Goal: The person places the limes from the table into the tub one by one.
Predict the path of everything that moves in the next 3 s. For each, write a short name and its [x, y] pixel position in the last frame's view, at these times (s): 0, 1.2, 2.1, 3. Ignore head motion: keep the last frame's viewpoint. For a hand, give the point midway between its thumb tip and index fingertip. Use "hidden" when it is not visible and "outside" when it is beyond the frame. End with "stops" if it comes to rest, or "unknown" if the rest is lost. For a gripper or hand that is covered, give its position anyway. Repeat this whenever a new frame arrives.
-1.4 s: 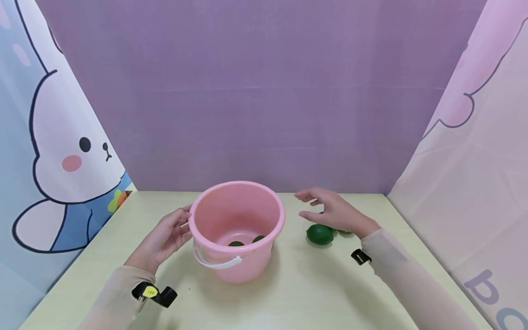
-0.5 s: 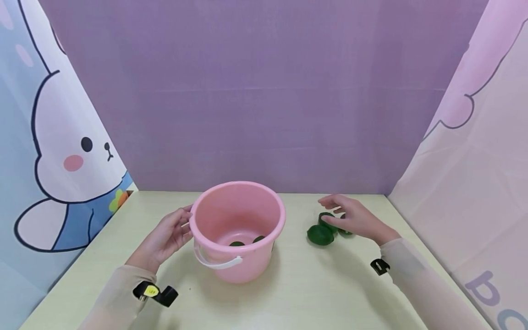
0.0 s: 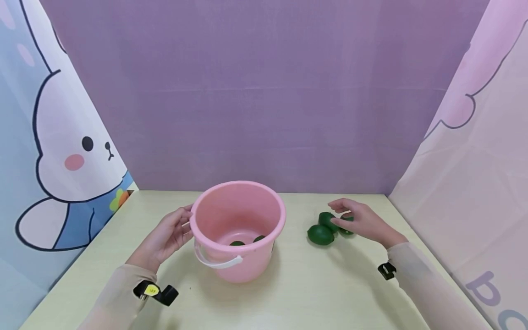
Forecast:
right hand: [329, 214] [340, 215] [345, 216] [343, 220]

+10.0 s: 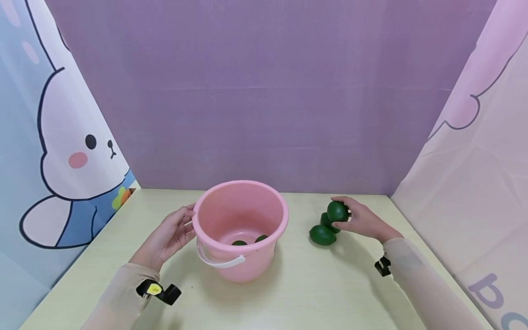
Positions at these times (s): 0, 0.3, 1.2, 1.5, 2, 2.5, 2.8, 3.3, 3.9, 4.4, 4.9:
green lime: [337, 212] [335, 211] [329, 208] [326, 208] [324, 205] [320, 204] [319, 202] [316, 201] [310, 199] [308, 196] [301, 196]
right hand: [331, 212] [330, 210] [323, 208] [320, 208] [317, 206] [314, 205] [313, 203] [309, 202] [305, 200] [302, 197] [295, 196]

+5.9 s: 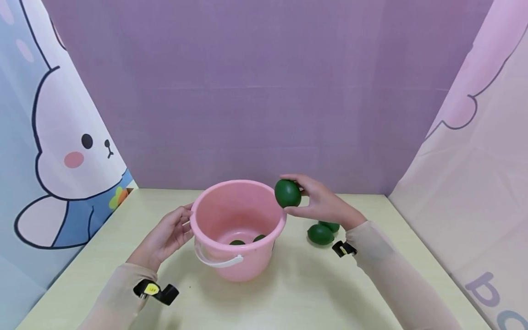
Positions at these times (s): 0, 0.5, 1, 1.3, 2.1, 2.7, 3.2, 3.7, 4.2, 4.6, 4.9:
green lime: [288, 193] [280, 192] [274, 191] [270, 193] [259, 224] [241, 235] stops
right hand: [281, 194] [273, 193] [266, 193] [263, 195] [257, 201] [268, 202] [276, 202] [290, 199] [301, 209] [306, 216] [310, 223]

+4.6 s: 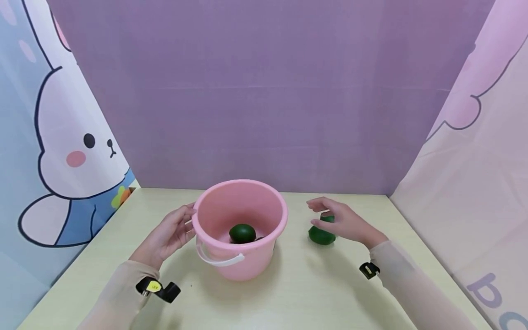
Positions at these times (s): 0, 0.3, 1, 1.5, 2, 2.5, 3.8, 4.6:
right hand: [308, 214] [313, 220] [318, 231] [318, 233] [317, 234] [315, 235] [313, 239] [312, 240]

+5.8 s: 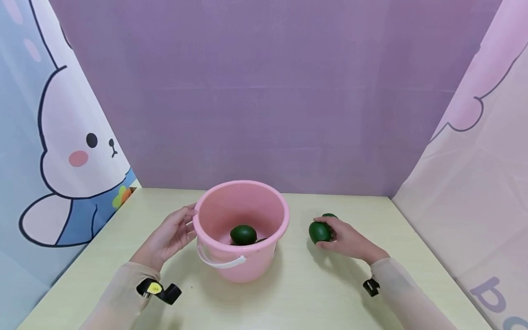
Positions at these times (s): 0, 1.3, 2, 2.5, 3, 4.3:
green lime: [320, 233] [319, 224] [318, 220] [317, 216] [315, 213] [308, 204]
right hand: [314, 233] [314, 223] [313, 220] [312, 217] [310, 213] [303, 205]

